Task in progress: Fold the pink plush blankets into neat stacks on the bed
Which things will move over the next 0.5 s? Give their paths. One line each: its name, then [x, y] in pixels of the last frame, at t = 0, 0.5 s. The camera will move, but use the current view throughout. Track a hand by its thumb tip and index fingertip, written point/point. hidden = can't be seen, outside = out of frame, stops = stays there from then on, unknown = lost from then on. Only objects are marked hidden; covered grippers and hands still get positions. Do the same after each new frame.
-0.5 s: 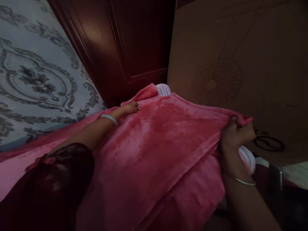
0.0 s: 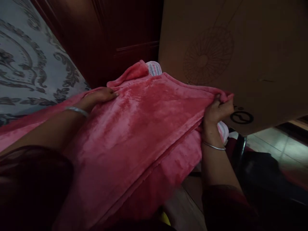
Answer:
pink plush blanket: [123, 141] [109, 153]

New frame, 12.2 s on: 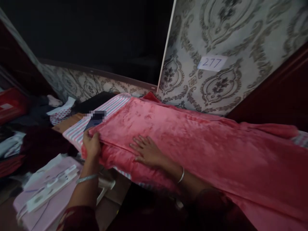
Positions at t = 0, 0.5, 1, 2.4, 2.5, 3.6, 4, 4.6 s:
pink plush blanket: [202, 148] [214, 149] [210, 146] [249, 156] [246, 155] [242, 157] stops
left hand: [98, 133]/[94, 128] [99, 131]/[95, 127] [98, 131]/[94, 128] [193, 161]/[207, 155] [192, 164]/[206, 156] [200, 171]/[202, 166] [206, 168]/[207, 162] [158, 156]/[153, 139]
right hand: [133, 158]/[129, 143] [155, 124]/[155, 117] [166, 120]/[166, 114] [193, 114]/[198, 107] [193, 117]/[198, 111] [192, 125]/[199, 118] unknown

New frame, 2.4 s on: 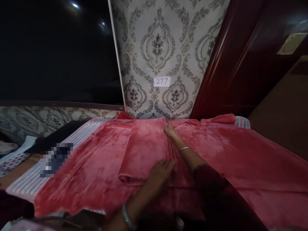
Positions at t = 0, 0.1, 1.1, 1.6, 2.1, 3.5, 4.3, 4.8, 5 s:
pink plush blanket: [207, 151] [206, 151] [203, 153] [199, 156] [197, 158] [210, 157] [191, 147] [180, 141] [179, 137]
left hand: [167, 173]/[177, 161] [167, 175]/[177, 163] [176, 180]/[177, 174] [178, 175]/[179, 169] [133, 179]/[125, 162] [121, 178]/[121, 165] [120, 180]/[120, 167] [125, 174]/[123, 165] [125, 177]/[122, 168]
right hand: [162, 126]/[165, 118] [163, 128]/[167, 121] [164, 135]/[169, 127] unknown

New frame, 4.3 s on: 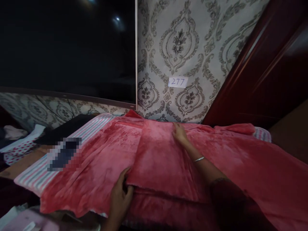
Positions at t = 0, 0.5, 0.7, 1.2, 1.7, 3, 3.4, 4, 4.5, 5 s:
pink plush blanket: [212, 157] [200, 149] [199, 145] [184, 152] [173, 143] [196, 157] [195, 158] [191, 159] stops
left hand: [130, 183]/[129, 169] [135, 177]/[131, 167] [134, 181]/[131, 169] [130, 183]/[130, 171] [84, 185]/[81, 176] [144, 200]/[151, 186] [141, 200]/[151, 188] [151, 182]/[150, 163] [123, 138]/[126, 132] [126, 141]/[125, 135]
right hand: [173, 132]/[171, 122] [157, 130]/[151, 123] [157, 130]/[154, 127] [163, 114]/[163, 112] [131, 127]/[131, 123] [154, 131]/[155, 125] [154, 131]/[155, 125] [143, 140]/[149, 132] [132, 137]/[134, 130] [144, 142]/[149, 134]

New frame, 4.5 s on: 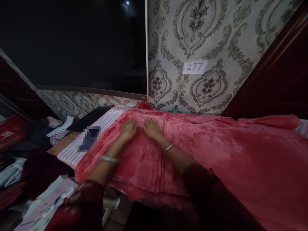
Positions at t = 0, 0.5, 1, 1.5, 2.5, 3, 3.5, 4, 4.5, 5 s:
pink plush blanket: [202, 151] [202, 151] [202, 151] [202, 151] [209, 151] [220, 156] [216, 152] [216, 157] stops
left hand: [135, 128]/[137, 121] [138, 130]/[137, 125] [138, 124]/[138, 121] [142, 123]/[142, 119] [156, 175]/[160, 158] [172, 178]/[177, 169] [159, 169]/[165, 165] [144, 139]/[143, 130] [145, 140]/[144, 131] [134, 147]/[137, 139]
right hand: [143, 126]/[145, 120] [154, 132]/[160, 125] [146, 120]/[147, 114] [155, 123]/[161, 118] [163, 127]/[162, 119] [174, 126]/[172, 119] [173, 129]/[176, 120] [147, 148]/[152, 135] [165, 151]/[166, 142] [177, 173]/[165, 170]

